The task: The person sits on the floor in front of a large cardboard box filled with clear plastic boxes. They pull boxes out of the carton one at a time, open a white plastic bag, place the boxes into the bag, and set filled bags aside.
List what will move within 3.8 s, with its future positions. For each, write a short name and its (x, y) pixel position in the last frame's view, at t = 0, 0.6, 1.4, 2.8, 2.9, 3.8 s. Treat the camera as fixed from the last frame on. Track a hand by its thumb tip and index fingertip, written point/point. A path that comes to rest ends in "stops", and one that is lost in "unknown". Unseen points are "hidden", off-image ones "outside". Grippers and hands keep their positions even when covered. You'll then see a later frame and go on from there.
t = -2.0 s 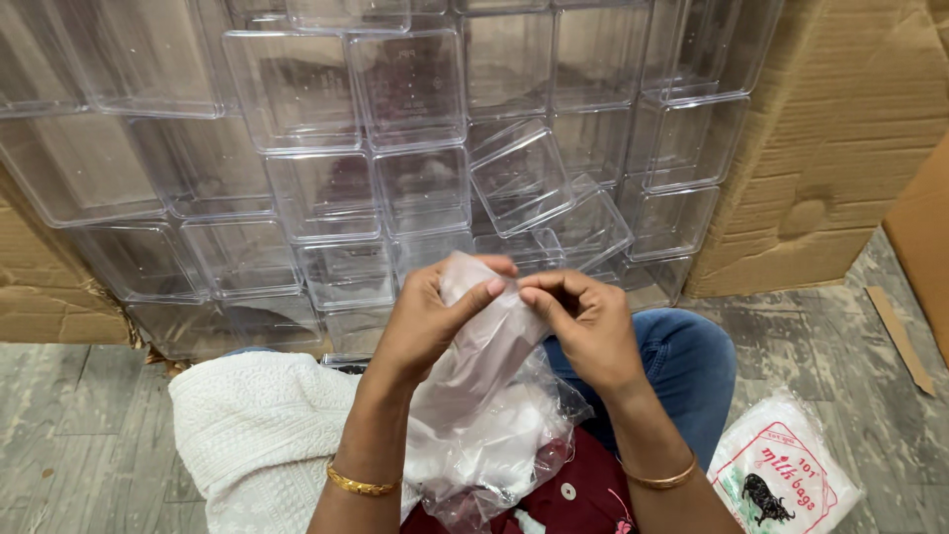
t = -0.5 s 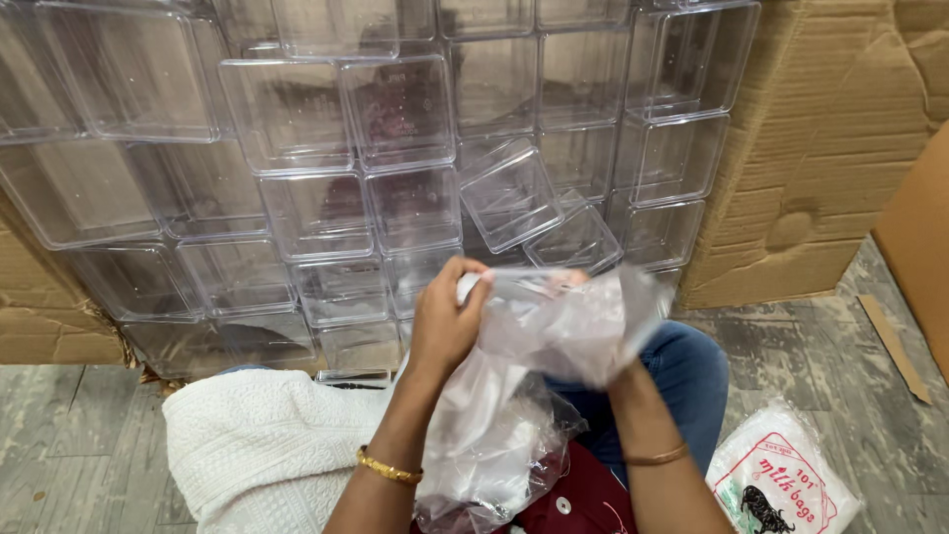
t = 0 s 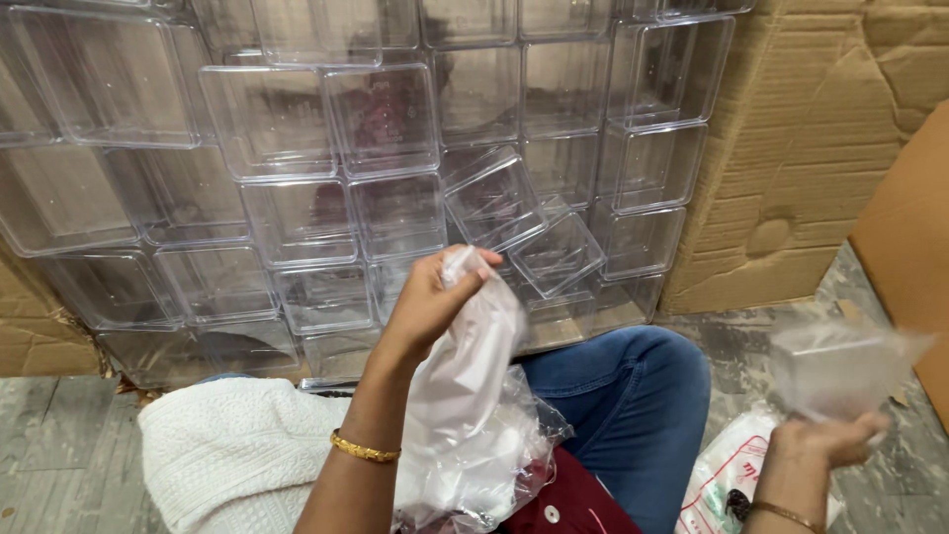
bunch of white plastic bags: (467, 349) (485, 348) (481, 301) (502, 327) (502, 337) (487, 362)
clear plastic box: (494, 205) (494, 205) (494, 205) (521, 235) (528, 278) (521, 295)
thin translucent plastic bag: hidden hidden (503, 271) (547, 334) (543, 337) (564, 390)
left hand: (490, 269)/(498, 263) (514, 267)/(516, 264) (448, 209)/(440, 187) (492, 254)/(483, 229) (486, 261)/(475, 236) (494, 281)/(498, 255)
right hand: (872, 386)/(853, 373) (767, 277)/(763, 259) (533, 162)/(515, 147) (593, 257)/(585, 218) (583, 255)/(580, 209) (559, 301)/(557, 282)

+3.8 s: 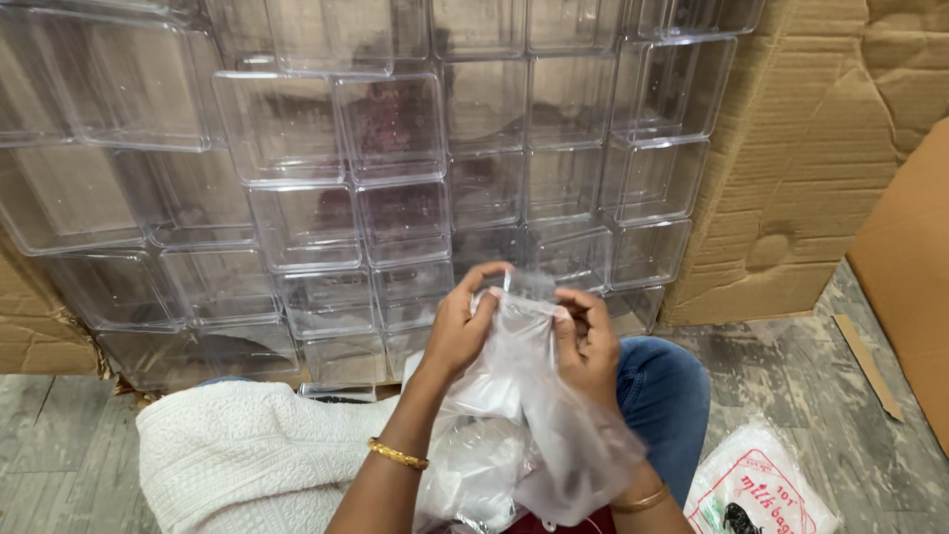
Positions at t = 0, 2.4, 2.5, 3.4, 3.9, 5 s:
bunch of white plastic bags: (486, 371) hidden (468, 440) (470, 383) (466, 405) (482, 404)
clear plastic box: (522, 304) (744, 344) stops
clear plastic box: (571, 260) (555, 271) (535, 270) (490, 258) (490, 258) (511, 317)
thin translucent plastic bag: (564, 400) (747, 352) stops
thin translucent plastic bag: hidden hidden hidden (497, 355) (494, 363) (541, 400)
right hand: (560, 310)/(558, 292) (553, 294)/(554, 249) (536, 286)/(541, 239) (522, 281)/(512, 270) (525, 291)/(515, 298) (557, 302)/(549, 296)

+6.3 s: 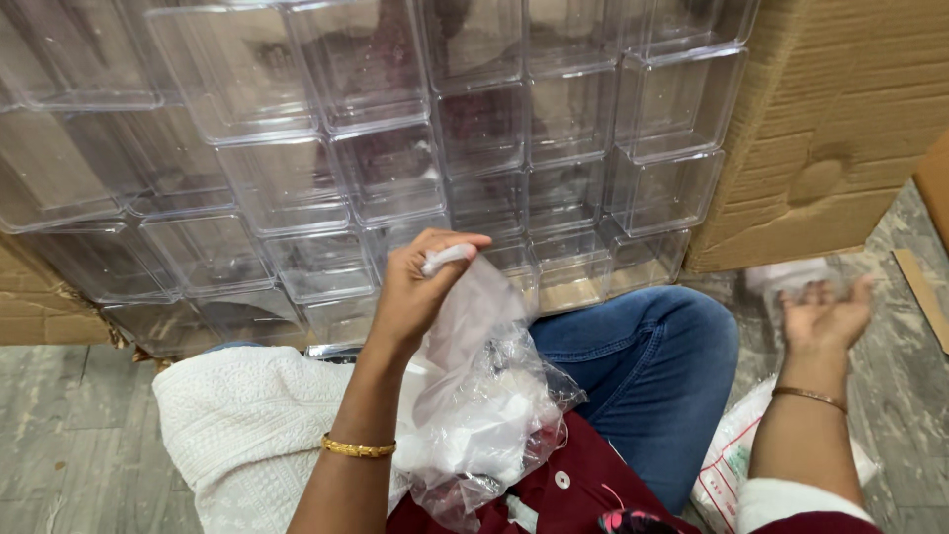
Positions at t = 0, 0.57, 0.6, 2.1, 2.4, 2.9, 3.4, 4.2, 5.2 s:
bunch of white plastic bags: (467, 326) (477, 340) (475, 340) (489, 373) (467, 333) (502, 307) (506, 293) (482, 332) (462, 325)
clear plastic box: (572, 267) (572, 267) (572, 267) (578, 304) (516, 272) (835, 303) (871, 282) hidden hidden
thin translucent plastic bag: hidden (497, 325) (495, 326) (557, 364) (567, 282) (843, 300) (871, 282) hidden hidden
thin translucent plastic bag: hidden hidden hidden hidden hidden hidden hidden (511, 317) (562, 310)
left hand: (473, 253)/(484, 242) (491, 274)/(497, 272) (493, 277)/(497, 276) (527, 272)/(536, 268) (464, 249)/(467, 235) (515, 246)/(512, 222) (501, 234)/(508, 225) (465, 250)/(471, 279) (459, 235)/(473, 228)
right hand: (888, 262)/(836, 264) (509, 295)/(506, 281) (514, 297)/(510, 284) (624, 275)/(615, 262) (546, 238)/(534, 232) (850, 299)/(810, 267) outside (557, 273)/(547, 286) (551, 205)/(539, 198)

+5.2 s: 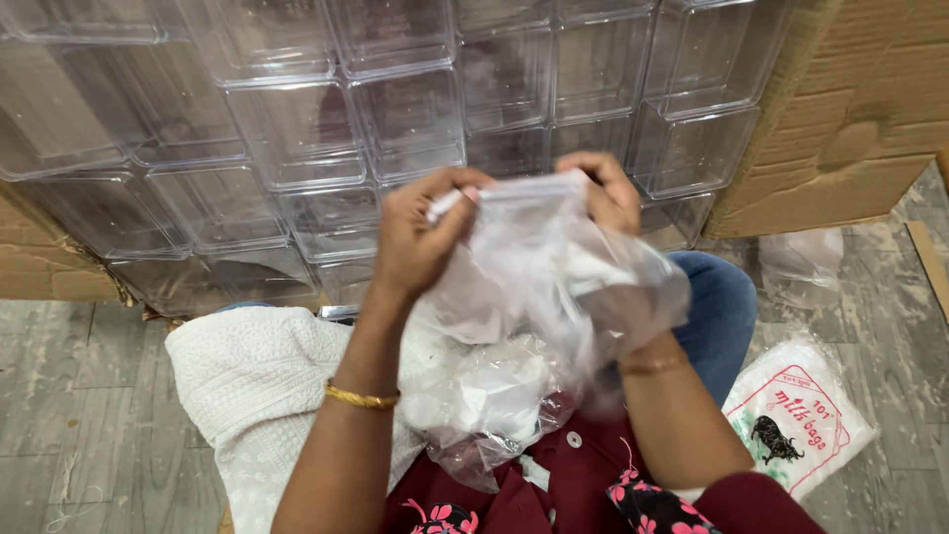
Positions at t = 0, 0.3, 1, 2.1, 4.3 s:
bunch of white plastic bags: (474, 289) (444, 280) (499, 320) (519, 281) (355, 166)
clear plastic box: (526, 220) (492, 204) (907, 322) (790, 280) (790, 280)
thin translucent plastic bag: (578, 274) (533, 219) (907, 317) (793, 273) (793, 273)
thin translucent plastic bag: hidden hidden hidden (559, 236) (425, 127)
left hand: (473, 197)/(487, 190) (435, 174)/(436, 155) (535, 217)/(545, 207) (561, 160)/(556, 172) (360, 35)/outside
right hand: (567, 168)/(554, 161) (493, 144)/(483, 137) outside (609, 166)/(593, 158) outside

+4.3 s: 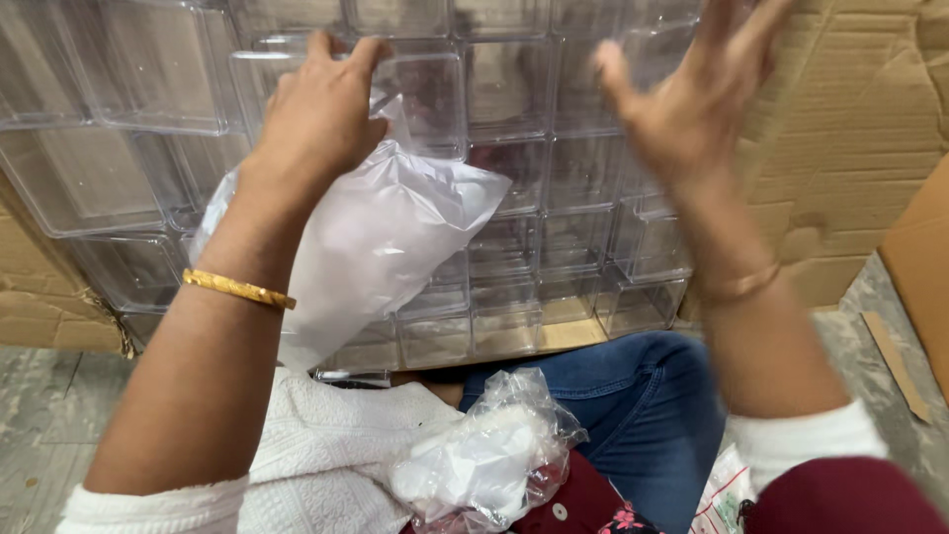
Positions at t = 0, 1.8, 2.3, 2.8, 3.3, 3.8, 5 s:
bunch of white plastic bags: (363, 237) (255, 135) (74, 148) (315, 192) (408, 384) (428, 386) (492, 467)
clear plastic box: hidden hidden hidden (516, 5) (608, 313) (617, 317) (596, 299)
clear plastic box: hidden hidden hidden (350, 21) (506, 291) (523, 289) (523, 289)
thin translucent plastic bag: (430, 208) (329, 145) (184, 153) (400, 151) (488, 387) (480, 375) (538, 457)
left hand: (380, 129)/(380, 44) (116, 65)/(124, 19) (24, 60)/outside (295, 39)/outside (484, 317)/(482, 248) (486, 320)/(476, 253) (506, 372)/(514, 350)
right hand: (603, 66)/outside (548, 118)/(562, 53) unknown

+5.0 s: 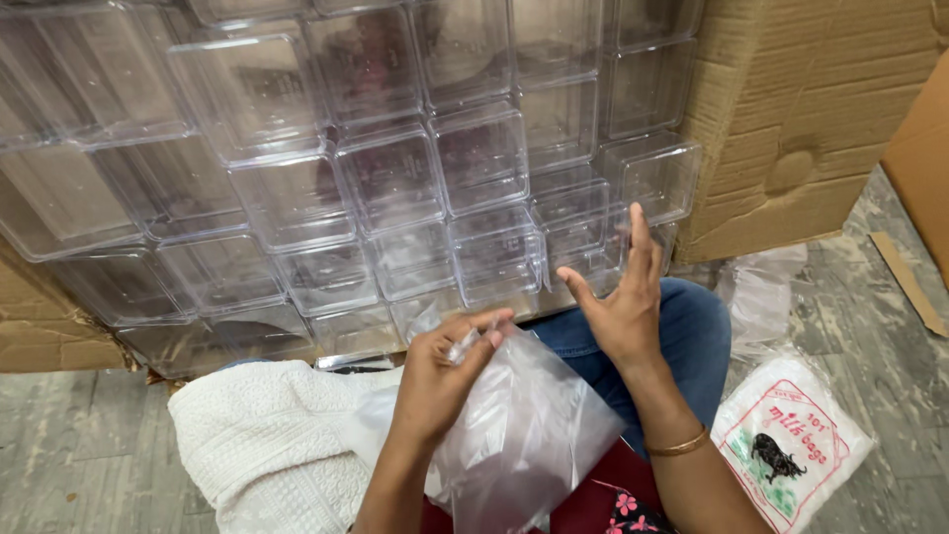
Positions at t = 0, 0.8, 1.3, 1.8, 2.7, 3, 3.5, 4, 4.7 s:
bunch of white plastic bags: (497, 430) (487, 435) (477, 372) (478, 357) (490, 357) (492, 353) (488, 376) (473, 380) (487, 391)
clear plastic box: (586, 255) (588, 250) (600, 269) (507, 261) (771, 329) hidden hidden hidden hidden
clear plastic box: (497, 260) (497, 260) (497, 260) (497, 260) (497, 260) (497, 260) (497, 260) (497, 260) (515, 294)
thin translucent plastic bag: (541, 415) (516, 406) (606, 312) (533, 303) (770, 314) hidden hidden hidden hidden
thin translucent plastic bag: hidden hidden hidden hidden hidden hidden (504, 346) (531, 325) (532, 343)
left hand: (501, 338)/(507, 316) (452, 317)/(464, 344) (553, 252)/(560, 226) (448, 235)/(448, 210) (504, 272)/(519, 265) (502, 268)/(513, 251) (499, 284)/(509, 280) (474, 267)/(458, 283) (475, 271)/(474, 263)
right hand: (564, 272)/(644, 205) (589, 330)/(581, 365) (663, 256)/(638, 216) (551, 201)/(543, 197) (803, 325)/(776, 311) (857, 228)/(845, 232) (521, 308)/(519, 297) (606, 243)/(604, 255) (565, 266)/(552, 265)

